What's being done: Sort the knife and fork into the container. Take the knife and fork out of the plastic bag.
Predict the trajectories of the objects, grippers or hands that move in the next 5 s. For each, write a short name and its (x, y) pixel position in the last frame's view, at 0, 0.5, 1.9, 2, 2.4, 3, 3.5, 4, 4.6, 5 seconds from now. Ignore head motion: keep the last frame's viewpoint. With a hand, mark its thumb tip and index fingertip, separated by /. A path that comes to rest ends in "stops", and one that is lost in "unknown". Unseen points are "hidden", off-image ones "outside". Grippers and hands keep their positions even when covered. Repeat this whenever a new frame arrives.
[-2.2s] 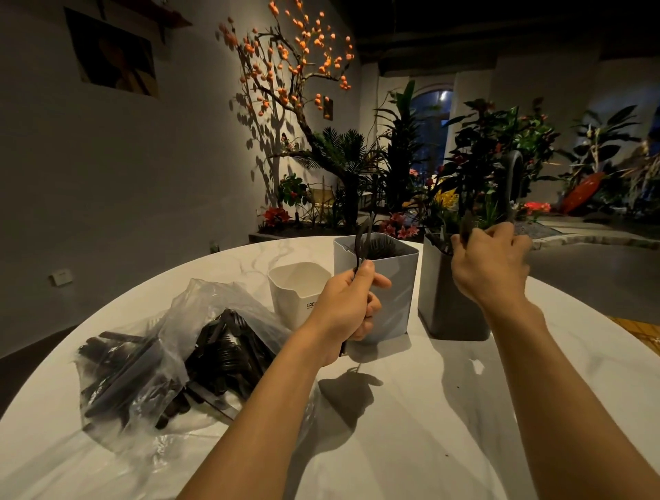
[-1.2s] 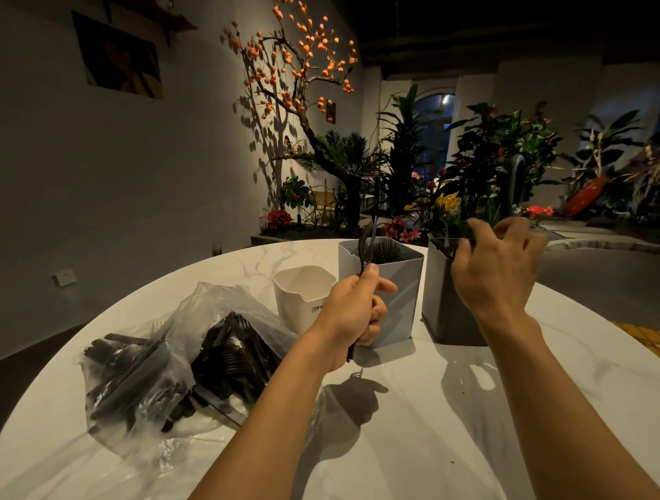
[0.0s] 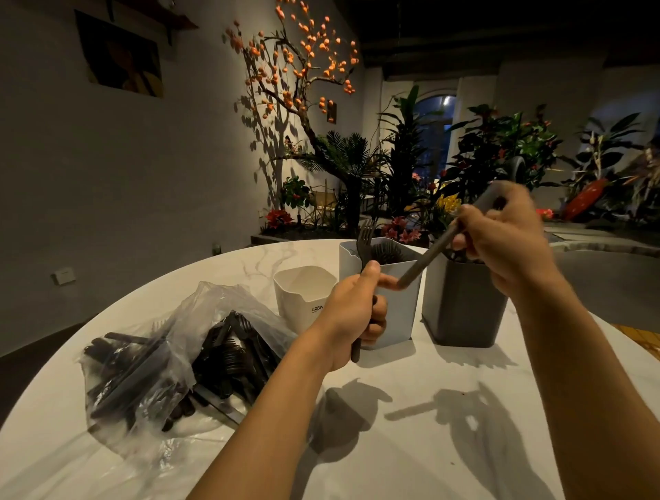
clear plastic bag of cutlery: (190, 371) (190, 371) (190, 371) (190, 371) (190, 371) (190, 371) (190, 371) (190, 371) (161, 380) (153, 373)
black plastic fork: (362, 289) (361, 290) (352, 235) (357, 237) (355, 213) (353, 240) stops
black plastic knife: (452, 233) (516, 190) hidden hidden hidden hidden hidden hidden hidden hidden
left hand: (373, 263)/(399, 291) (361, 261)/(391, 264) (351, 226)/(352, 219) (358, 231)/(359, 227) (355, 207)/(357, 199) (370, 253)/(367, 261) (326, 281)/(333, 236) (310, 299)/(316, 267) (189, 400)/(206, 336) (196, 398)/(200, 341)
right hand: (466, 206)/(477, 186) (516, 186)/(527, 176) (416, 224)/(411, 221) (409, 232)/(404, 231) (399, 240)/(391, 243) (390, 251)/(386, 255) (333, 284)/(332, 288) (310, 314)/(313, 321) (233, 417)/(257, 371) (210, 413)/(259, 357)

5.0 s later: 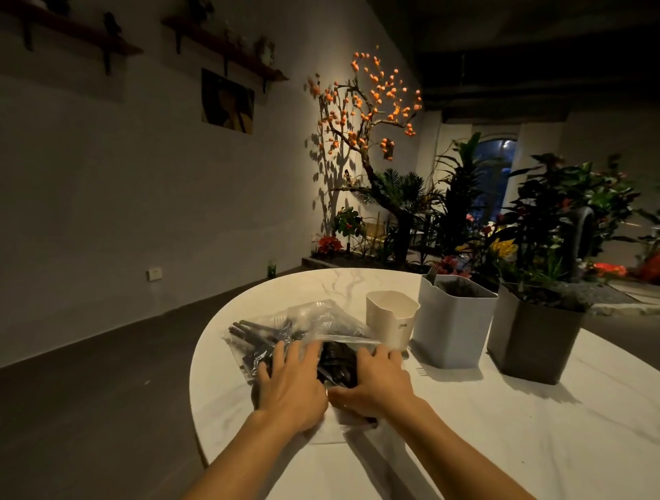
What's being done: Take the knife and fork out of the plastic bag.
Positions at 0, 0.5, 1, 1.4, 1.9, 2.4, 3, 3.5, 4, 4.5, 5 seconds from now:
clear plastic bag of cutlery: (309, 345) (307, 342) (308, 341) (309, 340) (310, 338) (308, 335) (309, 336) (308, 337) (318, 347) (325, 346) (359, 379)
bundle of black plastic cutlery: (338, 366) (339, 365) (339, 370) (334, 357) (332, 358) (339, 375) (339, 377) (335, 365) (362, 372) (418, 380) (478, 383)
left hand: (316, 375)/(319, 333) (314, 375)/(311, 330) (317, 376)/(315, 330) (318, 375)/(316, 325) (322, 376)/(316, 327) (320, 376)/(310, 324) (320, 377)/(312, 325) (321, 372)/(311, 326) (328, 375)/(323, 328) (334, 382)/(320, 353) (430, 348)/(397, 297)
right hand: (326, 387)/(356, 355) (316, 377)/(351, 344) (306, 371)/(338, 339) (320, 368)/(345, 352) (328, 367)/(340, 353) (322, 359)/(329, 354) (323, 356)/(332, 349) (351, 386)/(348, 348) (366, 386)/(364, 362) (430, 393)/(412, 384) (479, 392)/(463, 383)

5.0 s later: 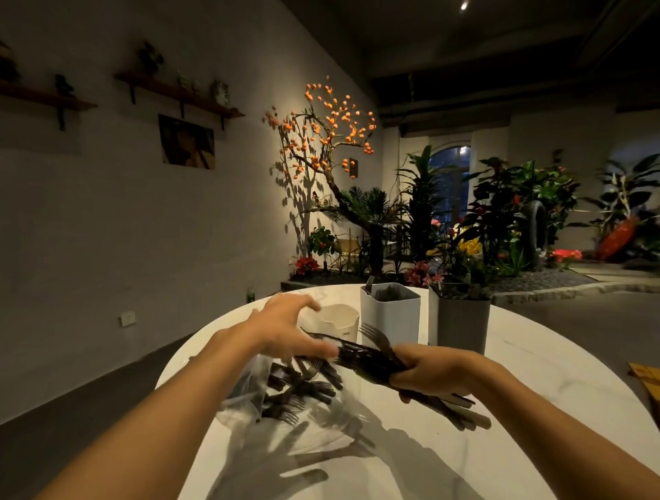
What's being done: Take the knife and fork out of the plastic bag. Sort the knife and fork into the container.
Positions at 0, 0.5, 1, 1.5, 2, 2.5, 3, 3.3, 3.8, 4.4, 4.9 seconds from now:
clear plastic bag of cutlery: (273, 381) (284, 378) (275, 365) (269, 363) stops
bundle of black plastic cutlery: (397, 373) (422, 364) (466, 354) (413, 384) (397, 381) (396, 380) (394, 381) (388, 352) (351, 346) (356, 360) (349, 368)
left hand: (341, 349)/(322, 310) (331, 293)/(333, 301) (364, 290)/(368, 296) (370, 347)/(368, 348) (344, 329)/(355, 342) (349, 322)/(357, 326) (362, 324)/(366, 332) (382, 324)/(391, 338) (372, 336)/(377, 337) (362, 337)/(366, 346) (354, 340)/(355, 350)
right hand: (388, 379)/(377, 374) (414, 370)/(404, 366) (458, 358)/(442, 349) (411, 399)/(394, 378) (403, 399)/(387, 374) (399, 397)/(385, 372) (396, 401)/(383, 363) (383, 376)/(381, 333) (349, 363)/(351, 321) (361, 350)/(368, 316) (380, 413)/(356, 371)

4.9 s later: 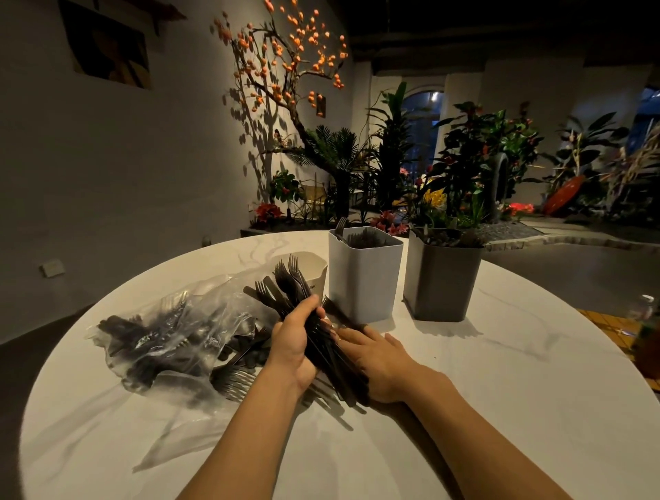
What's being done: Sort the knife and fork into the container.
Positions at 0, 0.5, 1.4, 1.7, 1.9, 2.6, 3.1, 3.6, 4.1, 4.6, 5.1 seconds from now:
bundle of black plastic cutlery: (315, 332) (318, 333) (319, 335) (322, 333) (323, 332) (318, 333) (326, 336) (338, 336) (330, 308) (364, 288) (377, 304)
black plastic knife: hidden hidden (412, 441) (412, 441) (412, 441) (391, 365) (384, 378) hidden hidden hidden hidden
black plastic fork: hidden (352, 328) (366, 327) (341, 326) (342, 324) (334, 326) hidden hidden hidden hidden hidden
left hand: (322, 297)/(323, 310) (330, 303)/(330, 313) (332, 303)/(330, 312) (336, 296)/(337, 307) (338, 300)/(339, 306) (330, 299)/(331, 313) (341, 303)/(347, 313) (362, 292)/(365, 294) (345, 276)/(346, 283) (395, 278)/(396, 270) (403, 293)/(406, 290)
right hand: (351, 380)/(323, 332) (359, 348)/(353, 332) (380, 354)/(382, 326) (348, 334)/(349, 337) (369, 347)/(379, 339) (389, 368)/(384, 349) (352, 311)/(335, 302) (346, 305)/(339, 276) (328, 342)/(346, 273) (386, 295)/(381, 253) (395, 276)/(396, 243)

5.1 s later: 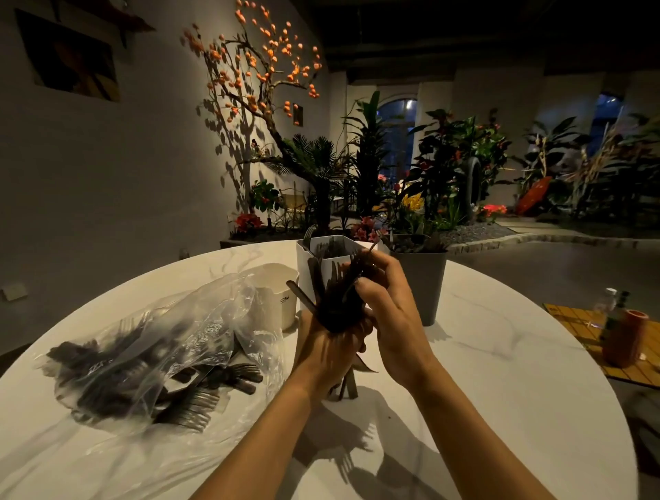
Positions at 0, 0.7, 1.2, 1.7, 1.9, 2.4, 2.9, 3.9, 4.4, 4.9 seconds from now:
bundle of black plastic cutlery: (338, 314) (349, 330) (335, 317) (332, 326) (332, 332) (333, 338) (327, 338) (338, 341) (327, 342) (315, 339)
small bunch of black plastic forks: hidden hidden hidden hidden hidden hidden hidden (405, 318) (394, 314) (374, 299)
left hand: (364, 302)/(368, 298) (378, 335)/(370, 321) (322, 298)/(323, 295) (346, 347)/(349, 328) (355, 348)/(362, 340) (355, 335)/(364, 339) (350, 332)/(361, 335) (363, 352)/(368, 351) (352, 346)/(356, 345) (341, 336)/(347, 340)
right hand: (352, 286)/(355, 253) (352, 272)/(370, 247) (292, 317)/(351, 238) (303, 325)/(319, 292) (322, 321)/(326, 306) (344, 307)/(335, 320) (350, 305)/(343, 320) (428, 268)/(412, 278) (429, 270)/(409, 272) (351, 313)/(345, 333)

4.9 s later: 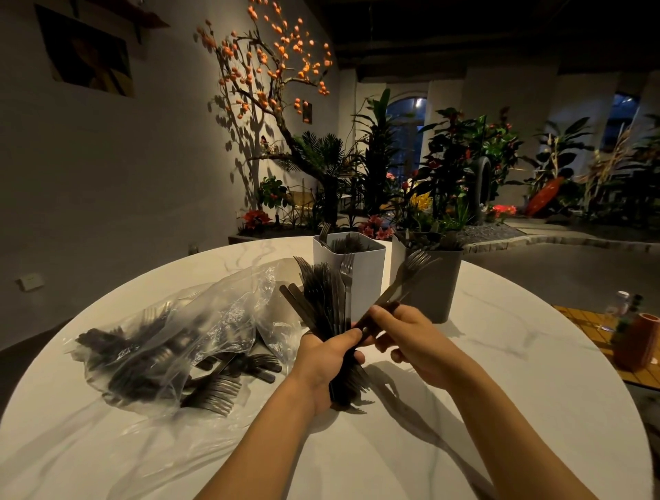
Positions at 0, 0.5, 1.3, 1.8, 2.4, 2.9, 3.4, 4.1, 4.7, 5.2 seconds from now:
bundle of black plastic cutlery: (333, 332) (336, 332) (324, 326) (322, 325) (315, 321) (313, 321) (314, 321) (312, 323) (305, 324) (312, 322)
small bunch of black plastic forks: (392, 295) (395, 299) (392, 293) (385, 294) (393, 186) (363, 226) (362, 226) (358, 221) (343, 241) (343, 241)
black plastic knife: hidden hidden hidden hidden (383, 282) (365, 290) (362, 290) (362, 292) (351, 278) (389, 239)
left hand: (359, 329)/(364, 334) (361, 334)/(366, 335) (348, 325)/(354, 327) (346, 324)/(352, 327) (344, 316)/(347, 319) (343, 318)/(342, 320) (342, 322)/(343, 318) (338, 322)/(340, 318) (330, 315)/(333, 313) (339, 317)/(340, 312)
right hand: (370, 307)/(363, 327) (412, 276)/(390, 275) (412, 275)/(402, 273) (384, 288)/(376, 286) (398, 185)/(395, 182) (360, 237)/(360, 237) (362, 228)/(378, 200) (371, 211)/(376, 193) (377, 201)/(374, 217) (393, 221)/(399, 207)

